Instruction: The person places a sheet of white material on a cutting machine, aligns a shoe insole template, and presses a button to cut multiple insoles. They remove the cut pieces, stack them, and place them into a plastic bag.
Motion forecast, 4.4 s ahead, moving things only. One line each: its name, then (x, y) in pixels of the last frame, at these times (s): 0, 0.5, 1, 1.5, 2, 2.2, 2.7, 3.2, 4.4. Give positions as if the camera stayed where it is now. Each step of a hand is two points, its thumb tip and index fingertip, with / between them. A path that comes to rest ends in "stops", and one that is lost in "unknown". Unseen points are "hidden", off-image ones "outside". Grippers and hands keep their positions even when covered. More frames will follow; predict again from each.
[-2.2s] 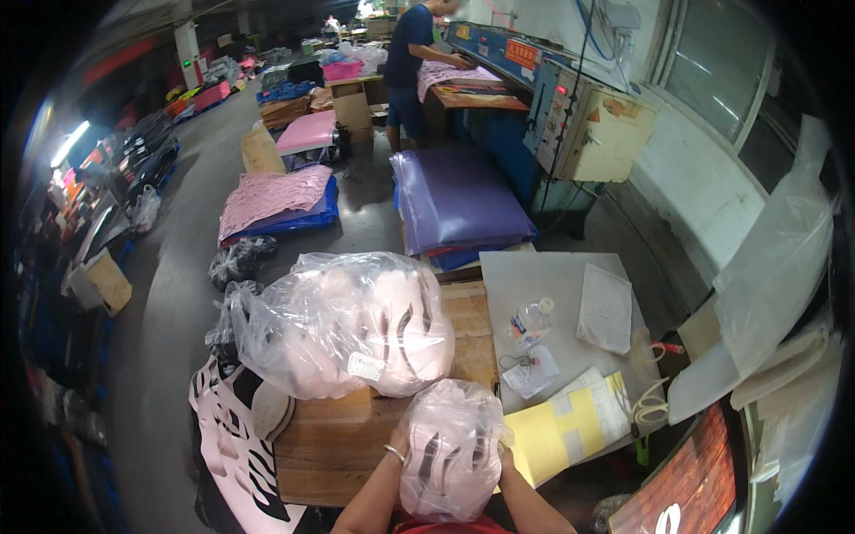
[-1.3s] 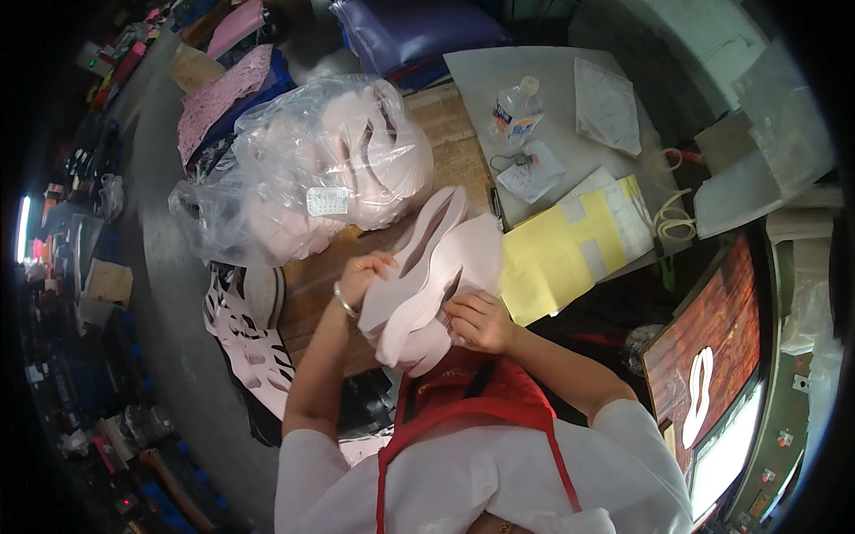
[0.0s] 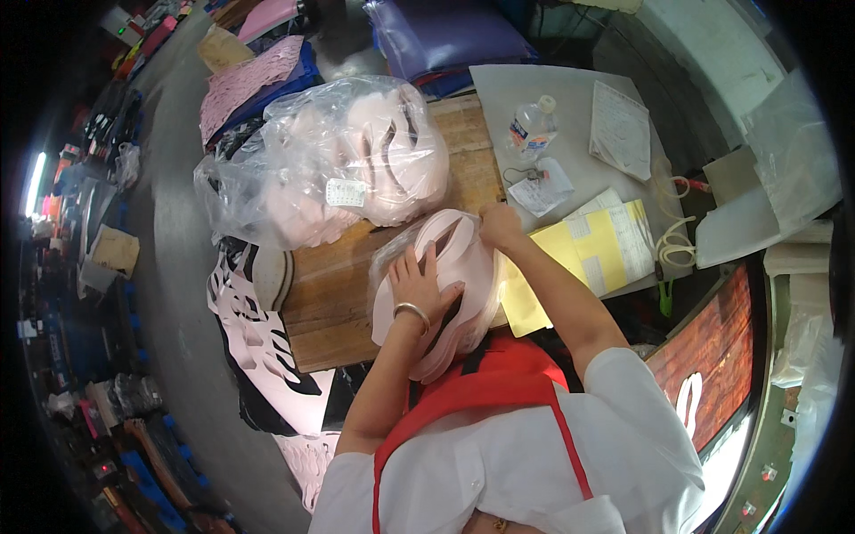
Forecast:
clear plastic bag: (434, 267) (480, 263) (464, 273) (460, 273) (460, 264) (453, 261) (426, 265) (423, 295) (436, 295)
left hand: (457, 285)/(427, 244) (459, 285)/(432, 244) (459, 285)/(437, 243) (461, 285)/(439, 246) (463, 284)/(442, 244) (462, 283)/(441, 244) (464, 275)/(447, 239) (420, 316)/(418, 295) (403, 350)/(406, 354)
right hand: (482, 224)/(486, 220) (497, 225)/(494, 227) (468, 202)/(476, 191) (484, 211)/(489, 216) (485, 212)/(491, 195) (460, 191)/(467, 185) (451, 281)/(448, 272) (480, 349)/(489, 344) (447, 328)/(446, 322)

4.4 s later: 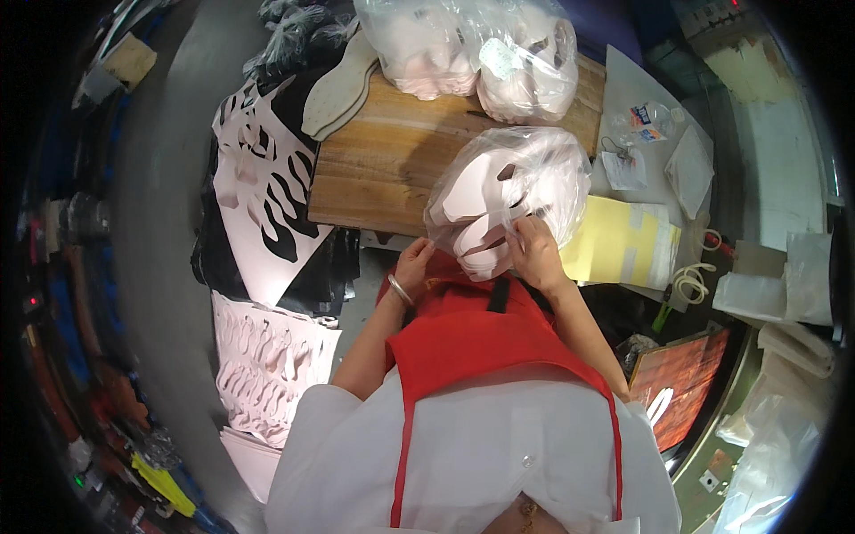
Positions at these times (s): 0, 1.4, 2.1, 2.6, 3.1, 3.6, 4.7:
stack of pale pink cut pieces: (505, 203) (582, 232) (577, 213) (533, 209) (503, 213) (480, 215) (485, 210)
clear plastic bag: (508, 200) (572, 234) (578, 205) (538, 196) (511, 203) (483, 207) (488, 210)
left hand: (433, 242)/(435, 247) (448, 264)/(453, 294) (451, 271)/(448, 232) (528, 205)/(545, 188) (526, 147)/(547, 141) (523, 134)/(505, 131) (456, 177)/(463, 143)
right hand: (512, 235)/(515, 229) (650, 147)/(645, 144) (655, 152)/(669, 155) (642, 193)/(658, 182) (525, 213)/(537, 186) (539, 202)/(538, 189) (647, 299)/(640, 297)

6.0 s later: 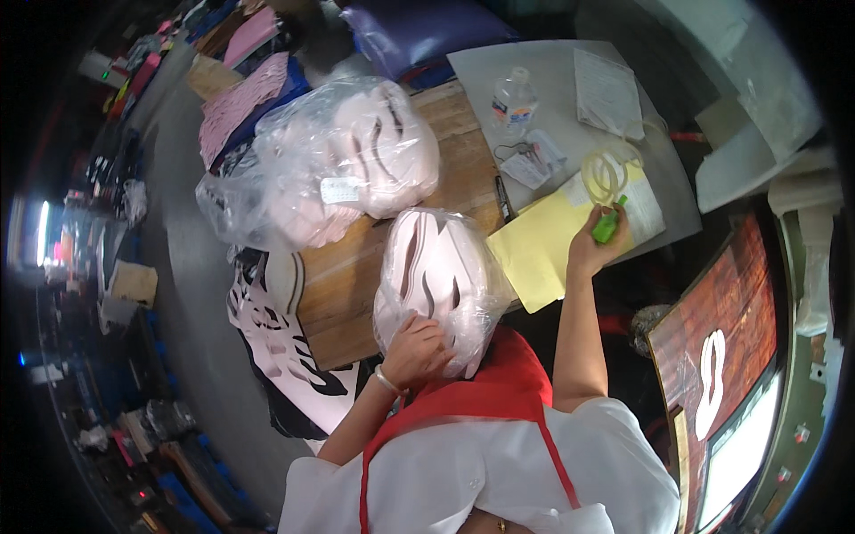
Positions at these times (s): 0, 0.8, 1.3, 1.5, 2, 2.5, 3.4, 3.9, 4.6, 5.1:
stack of pale pink cut pieces: (434, 291) (439, 288) (434, 286) (434, 292) (426, 305) (424, 299) (451, 309) (472, 296) (442, 297) (429, 296)
clear plastic bag: (438, 291) (442, 288) (437, 286) (433, 295) (418, 303) (421, 292) (439, 301) (449, 292) (414, 294) (417, 298)
green air gun with coiled hose: (607, 224) (515, 266) (562, 223) (574, 228) stops
left hand: (441, 350)/(442, 336) (451, 304)/(419, 261) (435, 332)/(429, 314) (415, 354)/(412, 340) (365, 320)/(362, 324) (391, 297)/(393, 294) (375, 289)/(382, 281) (320, 284)/(321, 265) (274, 295)/(275, 293) (341, 318)/(334, 305)
right hand: (598, 208)/(614, 203) (521, 265)/(534, 261) (547, 221)/(547, 198) (453, 250)/(447, 235) (405, 207)/(409, 196) (432, 210)/(429, 211) (402, 217)/(407, 205) (361, 342)/(352, 303) (504, 294)/(513, 272) (483, 330)/(513, 266)

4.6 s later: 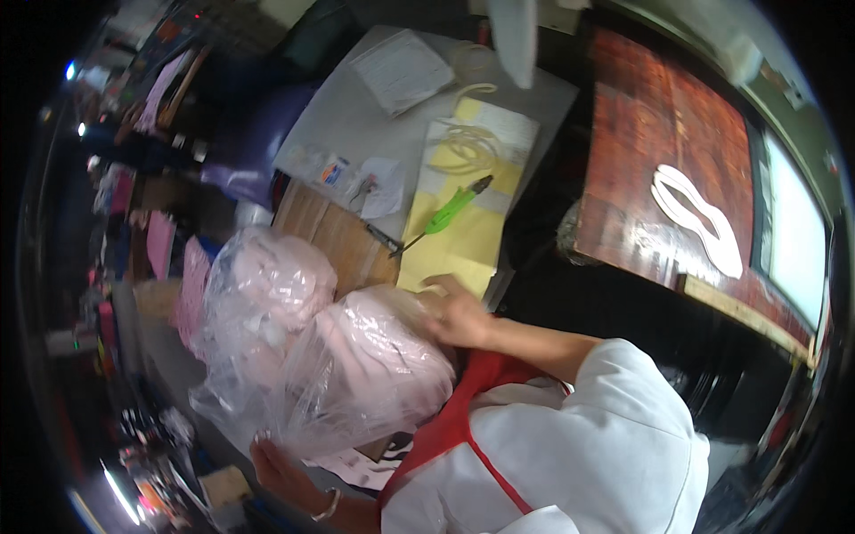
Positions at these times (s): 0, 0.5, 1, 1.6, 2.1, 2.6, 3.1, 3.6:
stack of pale pink cut pieces: (381, 360) (347, 379) (342, 370) (387, 343) (403, 348) (397, 350) (394, 354) (374, 326)
clear plastic bag: (358, 374) (341, 386) (342, 379) (367, 359) (384, 355) (382, 356) (379, 361) (368, 330)
yellow label sheet: (465, 214) (465, 214) (465, 214) (465, 214) (463, 217) (444, 216) (466, 176) (468, 180)
left hand: (264, 441)/(270, 438) (303, 432)/(294, 427) (378, 418)/(339, 404) (371, 369)/(360, 349) (372, 363)/(365, 350) (369, 358)/(358, 351) (369, 365)/(353, 355) (320, 308)/(304, 284)
right hand: (425, 320)/(418, 298) (423, 365)/(399, 302) (352, 397)/(322, 358) (376, 387)/(335, 357) (486, 275)/(474, 262) (445, 201)/(447, 205) (513, 147)/(535, 129) (495, 199)/(515, 193)

